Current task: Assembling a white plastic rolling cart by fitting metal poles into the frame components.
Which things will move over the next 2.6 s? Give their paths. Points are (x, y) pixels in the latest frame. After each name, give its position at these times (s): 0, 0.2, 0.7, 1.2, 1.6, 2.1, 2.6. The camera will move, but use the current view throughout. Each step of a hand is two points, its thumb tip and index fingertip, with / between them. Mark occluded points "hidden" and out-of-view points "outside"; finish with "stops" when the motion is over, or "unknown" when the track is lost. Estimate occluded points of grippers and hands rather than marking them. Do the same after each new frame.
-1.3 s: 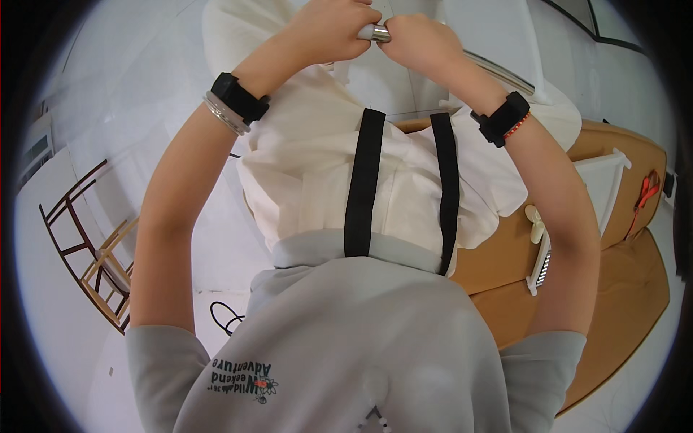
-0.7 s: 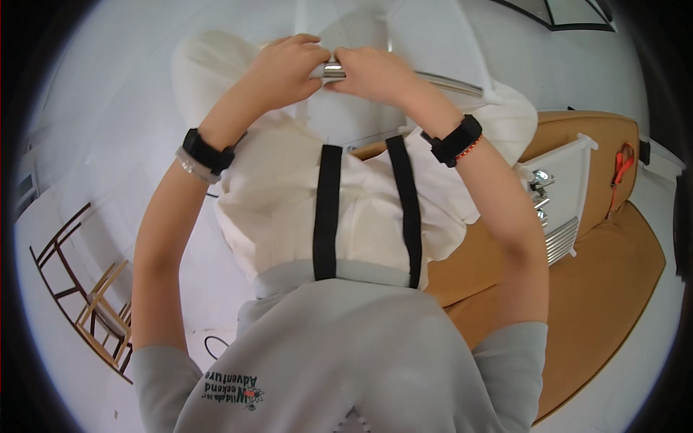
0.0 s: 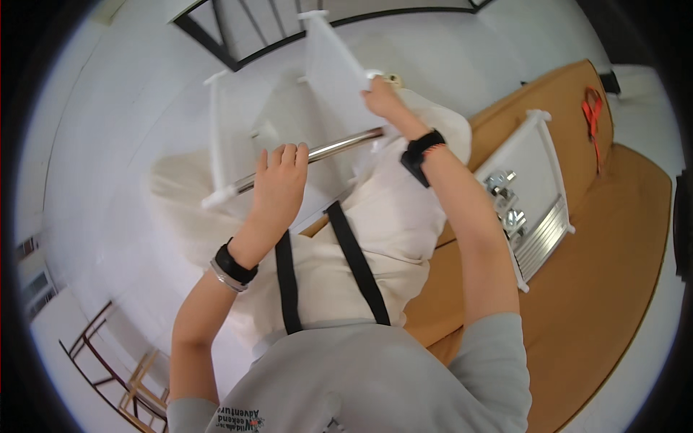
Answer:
white plastic shelf with attached metal pole: (247, 173) (240, 177) (212, 116) (214, 138) (206, 148) (204, 154) (201, 156)
white plastic cart tray: (341, 70) (333, 76) (349, 104) (340, 99) (342, 108) (337, 108) (330, 132)
left hand: (292, 170)/(298, 151) (310, 156)/(314, 145) (262, 136)/(271, 122) (303, 158)/(303, 158) (309, 163)/(300, 169) (304, 160)/(286, 172) (290, 171)/(284, 171)
right hand: (355, 93)/(366, 86) (344, 93)/(352, 82) (331, 98)/(358, 88) (321, 122)/(335, 103) (325, 126)/(339, 109) (321, 126)/(336, 111) (322, 129)/(333, 112)

